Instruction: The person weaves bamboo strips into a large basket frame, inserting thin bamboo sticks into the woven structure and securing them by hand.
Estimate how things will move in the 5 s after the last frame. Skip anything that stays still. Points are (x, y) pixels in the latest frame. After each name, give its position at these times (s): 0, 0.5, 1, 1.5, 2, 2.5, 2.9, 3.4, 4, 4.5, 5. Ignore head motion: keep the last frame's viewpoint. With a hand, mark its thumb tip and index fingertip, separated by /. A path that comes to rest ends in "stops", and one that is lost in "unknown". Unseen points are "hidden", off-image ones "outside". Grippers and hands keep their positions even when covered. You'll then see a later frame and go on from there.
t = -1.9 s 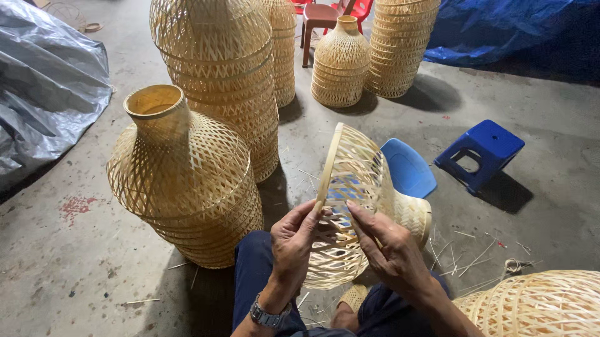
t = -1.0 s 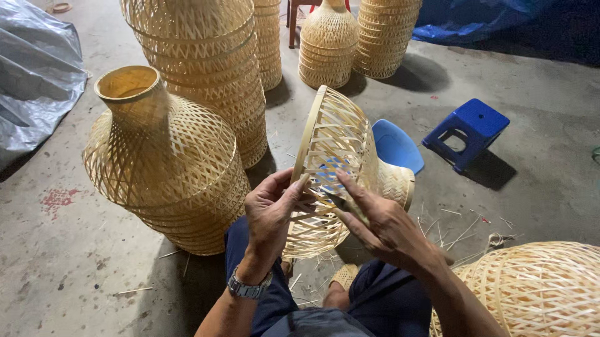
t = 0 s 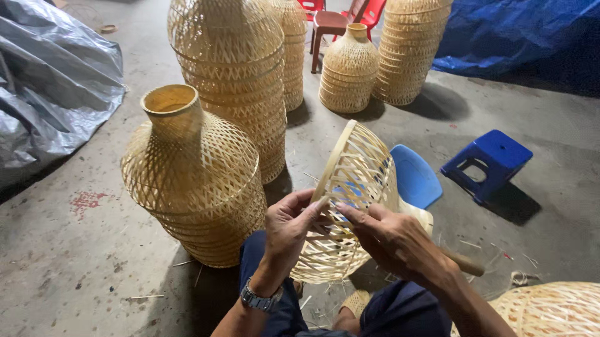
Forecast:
woven bamboo basket frame: (360, 197) (357, 206) (356, 204) (360, 199) (367, 182) (356, 193) (358, 189) (359, 196) (367, 193) (371, 194) (366, 198)
wooden-handled knife: (412, 239) (426, 239) (433, 240) (416, 245) (399, 251) (446, 255) (442, 265) (434, 265) (444, 269) (447, 270) (441, 272)
left hand: (321, 203)/(326, 193) (323, 205)/(328, 194) (324, 201)/(328, 192) (313, 195)/(318, 186) (313, 197)/(317, 184) (305, 201)/(309, 190) (289, 214)/(292, 197) (282, 217)/(281, 198) (287, 202)/(290, 196) (294, 202)/(294, 192) (308, 207)/(298, 194)
right hand: (359, 232)/(340, 205) (359, 229)/(343, 206) (366, 223)/(344, 200) (400, 199)/(399, 169) (352, 234)/(351, 192) (390, 208)/(388, 185) (427, 227)/(426, 222) (420, 236)/(418, 224) (431, 244)/(430, 234) (431, 243)/(430, 232) (423, 244)/(422, 233)

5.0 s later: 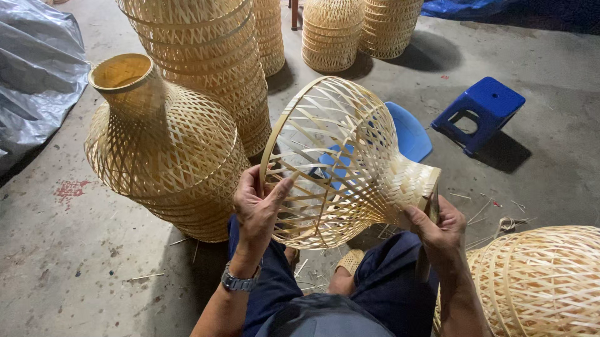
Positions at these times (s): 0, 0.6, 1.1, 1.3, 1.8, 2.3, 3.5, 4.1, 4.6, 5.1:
woven bamboo basket frame: (349, 167) (355, 170) (358, 175) (358, 175) (354, 176) (354, 175) (353, 172) (351, 170) (350, 170) (358, 169)
wooden-handled knife: (428, 234) (439, 237) (444, 239) (445, 236) (444, 233) (445, 230) (443, 229) (446, 230) (443, 233) (429, 245)
left hand: (287, 181)/(276, 168) (264, 175)/(274, 162) (308, 206)/(296, 176) (323, 219)/(317, 188) (312, 215)/(316, 192) (310, 214)/(319, 196) (312, 208)/(303, 187) (267, 180)/(270, 168) (270, 188)/(272, 168) (270, 193)/(276, 176)
right hand: (410, 208)/(408, 197) (420, 212)/(419, 198) (422, 213)/(420, 200) (422, 212)/(420, 199) (419, 207)/(419, 196) (416, 206)/(415, 193) (413, 211)/(413, 200) (419, 213)/(419, 205) (420, 217)/(420, 207) (417, 231)/(418, 223)

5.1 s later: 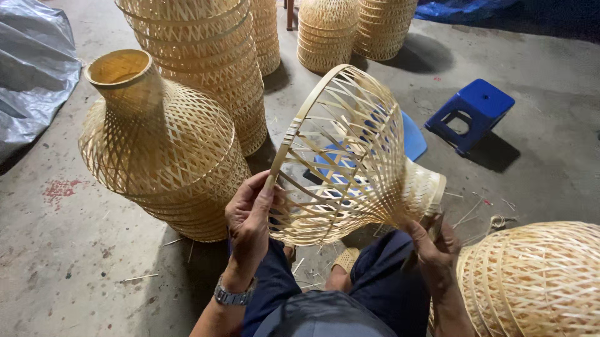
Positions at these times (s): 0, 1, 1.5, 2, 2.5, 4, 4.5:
woven bamboo basket frame: (354, 165) (377, 234) (377, 232) (376, 233) (376, 235) (373, 235) (373, 232)
wooden-handled knife: (425, 239) (423, 266) (410, 256) (414, 256) (416, 261) (418, 261) (438, 237)
left hand: (268, 188)/(273, 171) (344, 196)/(355, 186) (340, 201)/(355, 190) (345, 204)/(357, 193) (338, 203)/(355, 197) (343, 204)/(357, 197) (339, 188)/(351, 188)
right hand: (413, 226)/(414, 218) (380, 248)/(378, 224) (373, 235)/(389, 246) (378, 240)/(383, 249) (378, 243)/(387, 255) (384, 246)/(395, 265) (400, 220)/(396, 223)

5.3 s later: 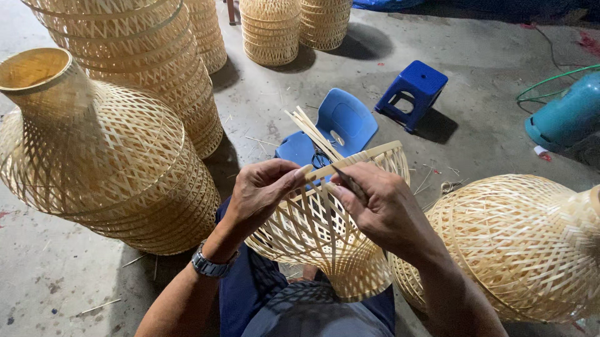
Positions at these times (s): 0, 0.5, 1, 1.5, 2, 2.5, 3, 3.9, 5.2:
wooden-handled knife: (367, 203) (391, 182) (396, 209) (390, 228) (372, 230) (376, 230) (377, 230) (380, 230) (378, 237)
left hand: (298, 173)/(308, 171) (289, 171)/(299, 162) (297, 188)/(307, 169) (293, 184)/(304, 164) (294, 189)/(307, 173) (294, 190)/(309, 172) (295, 192)/(306, 171) (293, 191)/(306, 175) (305, 194)/(318, 182)
right hand: (335, 190)/(331, 179) (366, 164)/(358, 137) (355, 201)/(355, 196) (338, 218)/(337, 202) (336, 216)/(347, 217) (344, 219)/(342, 218) (345, 220)/(338, 208) (348, 223)/(339, 211) (345, 226)/(338, 222)

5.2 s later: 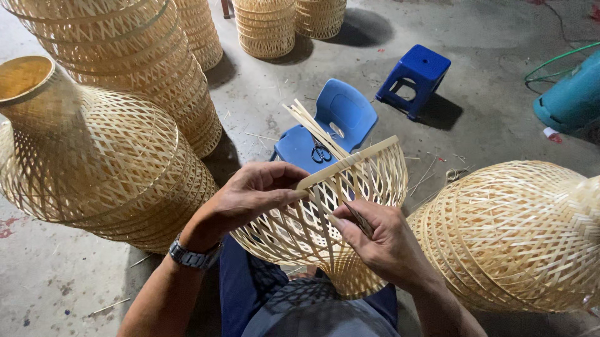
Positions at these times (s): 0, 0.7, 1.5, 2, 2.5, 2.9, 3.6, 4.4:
wooden-handled knife: (373, 235) (367, 240) (369, 238) (371, 239) (372, 239) (370, 240) (367, 237) (361, 238)
left hand: (296, 194)/(311, 181) (288, 201)/(311, 178) (284, 201)/(315, 180) (292, 202)/(315, 178) (291, 201)/(313, 174) stops
right hand: (339, 225)/(332, 221) (338, 226)/(340, 237) (340, 226)/(337, 236) (342, 227)/(337, 235) (341, 227)/(339, 238) (340, 228)/(337, 237) (340, 226)/(333, 230) (334, 222)/(336, 235)

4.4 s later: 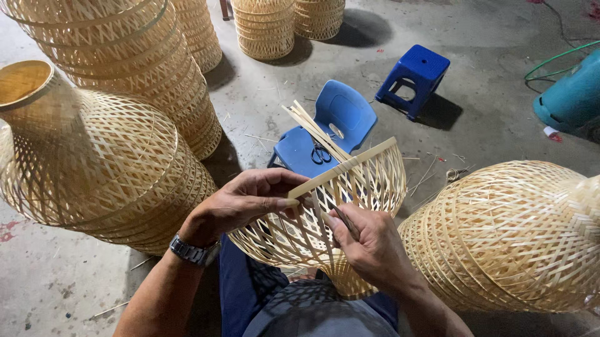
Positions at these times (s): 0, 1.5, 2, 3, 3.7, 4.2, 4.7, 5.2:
woven bamboo basket frame: (328, 217) (335, 197) (335, 187) (338, 186) (333, 169) stops
wooden-handled knife: (359, 238) (407, 257) (419, 256) (423, 248) (423, 228) (423, 218) (425, 217) (420, 218)
left hand: (285, 201)/(309, 183) (282, 188)/(291, 167) (264, 178)/(269, 159) (271, 180)/(275, 160) (264, 173)/(263, 153) (260, 173)/(257, 151) (248, 175)/(259, 171) (250, 172)/(260, 171)
right hand: (332, 222)/(334, 235) (394, 254)/(409, 232) (404, 234)/(428, 205) (411, 226)/(433, 200) (408, 212)/(432, 181) (409, 201)/(432, 167) (411, 198)/(434, 167) (406, 204)/(431, 173)

